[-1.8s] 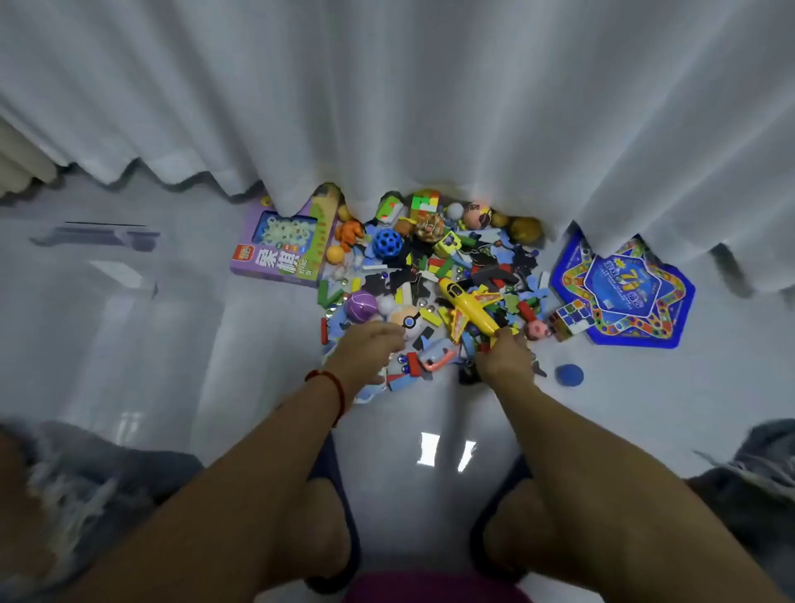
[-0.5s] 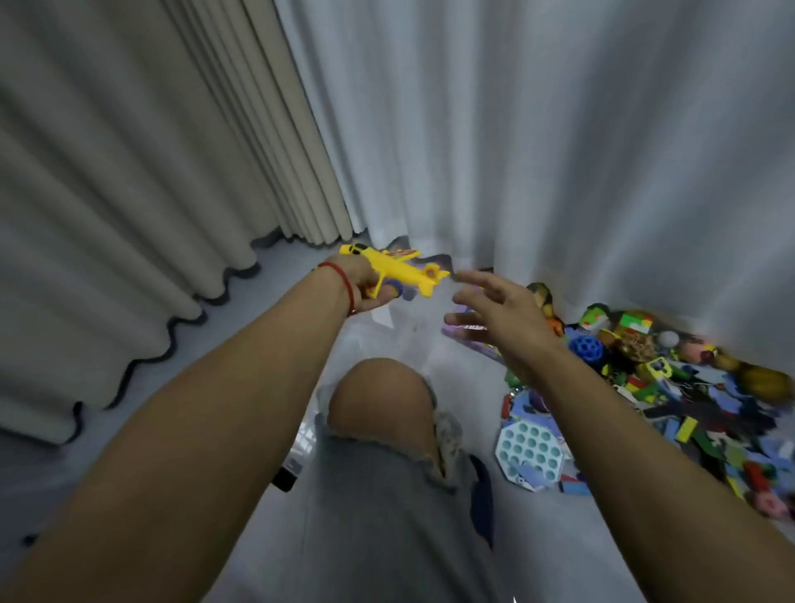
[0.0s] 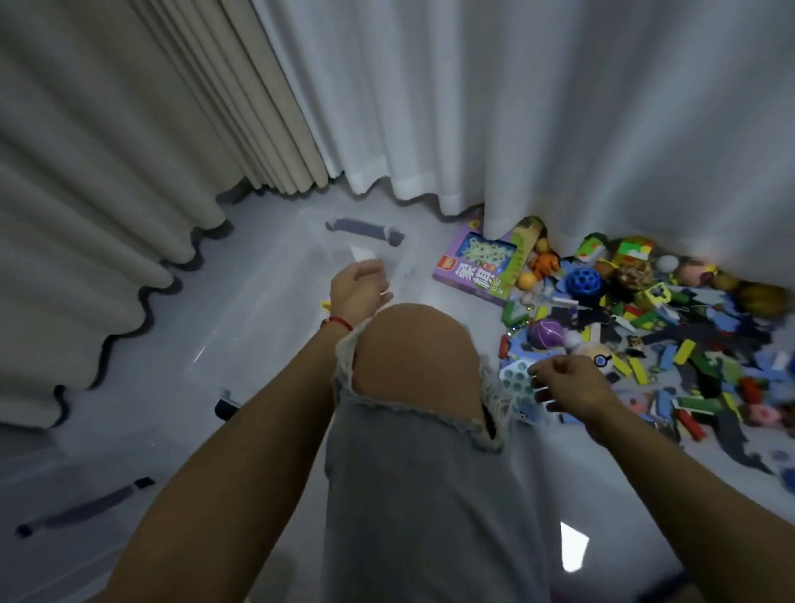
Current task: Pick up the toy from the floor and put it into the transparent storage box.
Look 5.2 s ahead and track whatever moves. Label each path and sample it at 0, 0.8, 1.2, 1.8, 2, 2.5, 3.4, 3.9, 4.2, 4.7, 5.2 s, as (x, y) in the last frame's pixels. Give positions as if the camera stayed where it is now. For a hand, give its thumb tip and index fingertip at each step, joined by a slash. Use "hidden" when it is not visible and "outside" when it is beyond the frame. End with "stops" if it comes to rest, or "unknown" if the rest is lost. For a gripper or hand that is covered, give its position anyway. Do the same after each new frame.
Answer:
mint octagonal pop-it toy: (522, 385) (539, 384) (429, 265) (353, 305) stops
purple ball: (545, 333) (545, 333) (545, 333) (545, 333) (545, 333) (552, 332) (426, 301) (366, 287) stops
orange and white Poke Ball: (595, 358) (595, 358) (595, 358) (595, 358) (592, 362) (614, 347) (427, 298) (343, 276) stops
white-edged puzzle cube: outside outside outside outside outside outside outside outside outside (599, 308) (598, 299)
right hand: (538, 366)/(533, 380) (557, 398)/(576, 398) (494, 257)/(496, 250) (601, 360)/(604, 361) (591, 384)/(602, 356) (599, 334)/(628, 328) (596, 290)/(596, 303) outside outside (654, 297)/(652, 296) (645, 281)/(655, 262)

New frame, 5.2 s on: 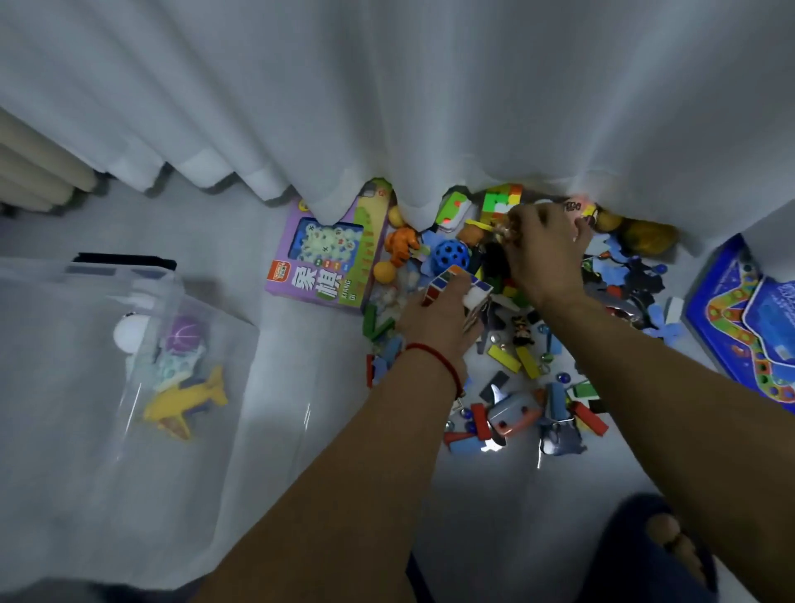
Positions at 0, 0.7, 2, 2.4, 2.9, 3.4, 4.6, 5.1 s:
white-edged puzzle cube: (457, 290) (80, 365) (80, 477) stops
orange patterned ball: (507, 229) (204, 354) stops
blue ball with holes: (450, 257) (450, 257) (441, 259) (412, 258) (387, 295) (373, 300) (80, 395) (129, 449)
bright multicolored puzzle cube: (501, 201) (501, 201) (501, 201) (499, 197) (496, 206) (498, 203) (146, 319) (133, 487)
left hand: (472, 280)/(458, 281) outside (423, 285)/(424, 271) (439, 254)/(420, 235) (397, 287)/(380, 260) (382, 297)/(363, 268) outside (286, 381)/(302, 365)
right hand: (512, 245)/(519, 217) (34, 347)/(77, 345) (454, 277)/(448, 234) (481, 224)/(491, 204) (505, 235)/(519, 187) (466, 239)/(483, 194) (7, 390)/(64, 362) (486, 358)/(497, 377)

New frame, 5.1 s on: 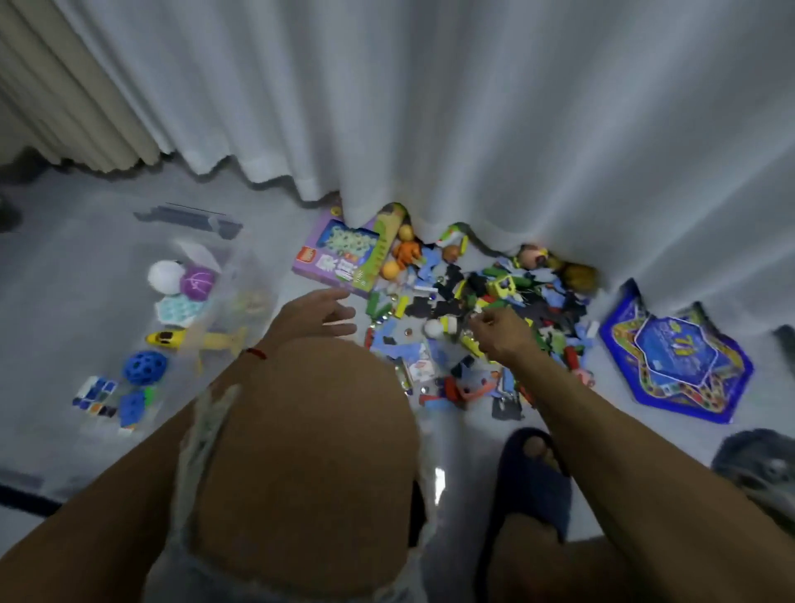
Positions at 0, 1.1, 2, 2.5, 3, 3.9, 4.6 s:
orange and gray toy: hidden (485, 372) (287, 346) (152, 328) stops
small white card box: hidden (428, 365) (259, 344) (132, 329) stops
left hand: (339, 305)/(349, 298) (425, 370)/(435, 335) (190, 317)/(187, 298) (377, 397)/(377, 366) (386, 383)/(384, 350) (408, 315)/(408, 319) (398, 372)/(385, 354)
right hand: (471, 321)/(475, 338) (472, 359)/(486, 354) (326, 314)/(326, 326) (419, 461)/(413, 452) (455, 350)/(456, 363) (459, 359)/(454, 358) (462, 357)/(465, 351)

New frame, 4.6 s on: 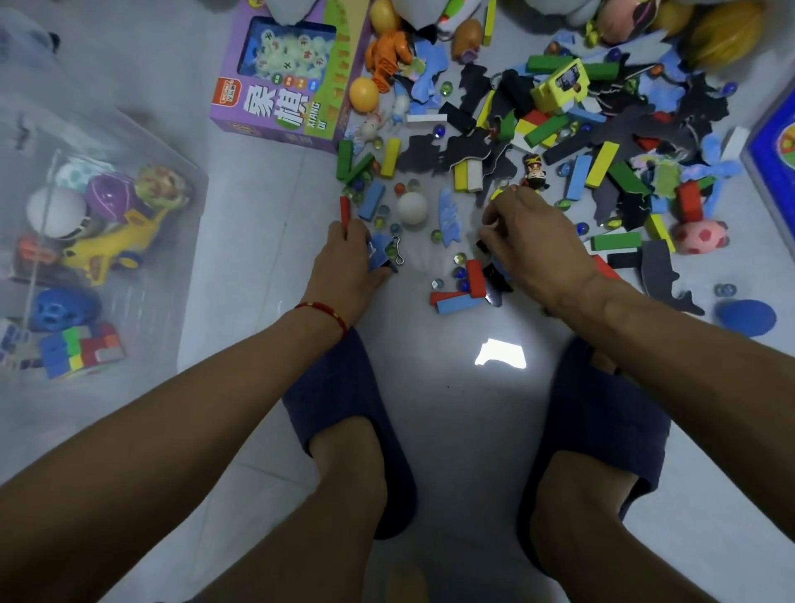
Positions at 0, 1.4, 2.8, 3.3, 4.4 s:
small white ball: (411, 208) outside hidden hidden outside
blue oval disc: (745, 317) hidden (687, 290) (488, 308) hidden
pink spotted round toy: (701, 235) (701, 235) (701, 235) (687, 231) (138, 294)
left hand: (390, 263)/(367, 238) outside (546, 273)/(562, 287) (509, 267)/(528, 297) outside

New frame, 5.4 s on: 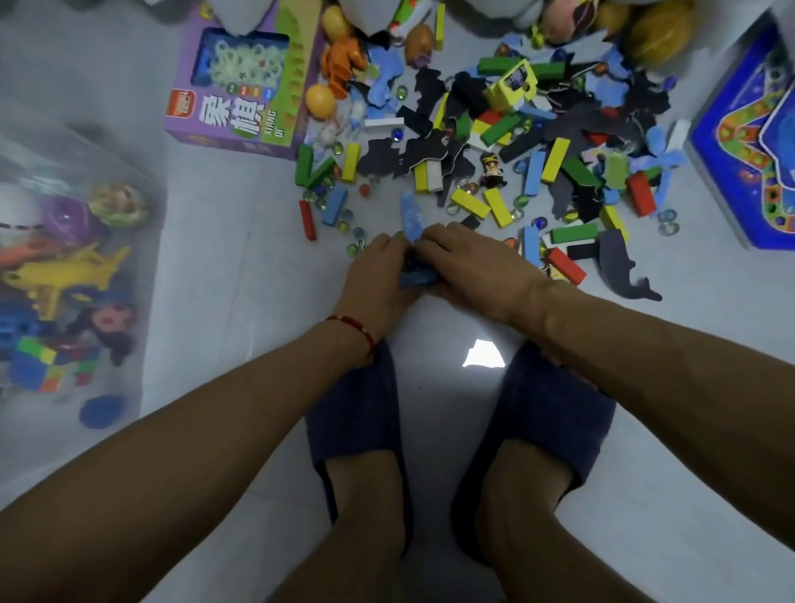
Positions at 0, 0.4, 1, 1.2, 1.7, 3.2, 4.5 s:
blue and red block pair: (417, 276) (414, 272) (408, 265) (419, 271) (427, 275) outside hidden
red block with marbles: hidden hidden (507, 245) (531, 256) hidden outside hidden
left hand: (431, 279)/(413, 255) (420, 260)/(412, 243) (404, 259)/(405, 260) (403, 270)/(407, 259) (413, 290)/(408, 281) outside (472, 282)/(474, 244)
right hand: (430, 283)/(419, 249) (428, 261)/(417, 251) (508, 231)/(493, 231) (528, 238)/(517, 246) (497, 260)/(495, 265) outside (513, 288)/(496, 248)

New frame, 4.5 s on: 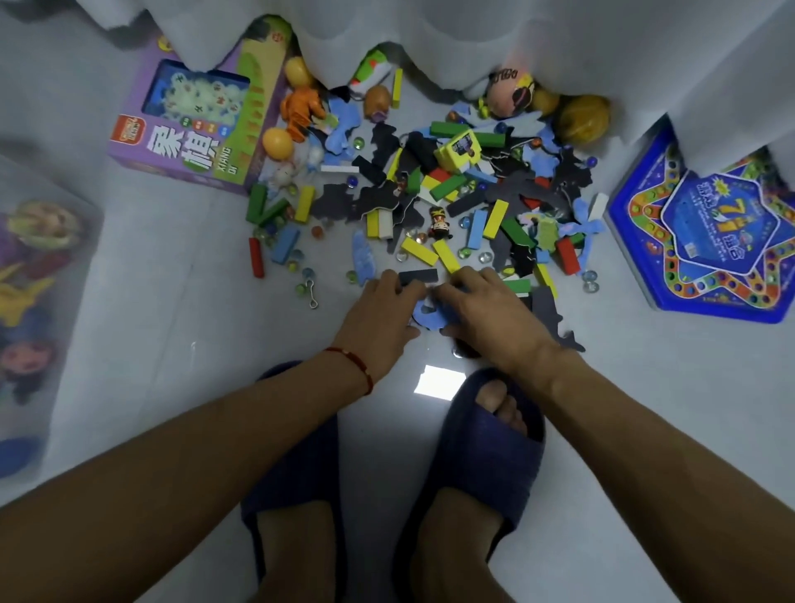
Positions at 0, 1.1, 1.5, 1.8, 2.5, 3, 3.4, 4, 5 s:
bunch of blue and black animal cutouts and blocks: (431, 315) (412, 303) (396, 337) (370, 353) (374, 363) (379, 371) (382, 384) (26, 353) hidden
bunch of dark cutouts with a red block: hidden (494, 341) (494, 341) (494, 341) (480, 331) (481, 337) (491, 338) (220, 281) hidden
left hand: (417, 328)/(420, 291) (406, 323)/(411, 314) (392, 322)/(416, 325) (385, 314)/(410, 331) (381, 327)/(403, 340) (387, 332)/(410, 348) (402, 338)/(404, 364) outside/(58, 319) (305, 363)/(307, 335)
right hand: (456, 335)/(441, 296) (525, 281)/(532, 278) (386, 356)/(383, 320) (376, 368)/(369, 329) (467, 361)/(477, 309) (470, 362)/(496, 338) (478, 356)/(492, 335) (205, 256)/(198, 276) (422, 395)/(415, 369)

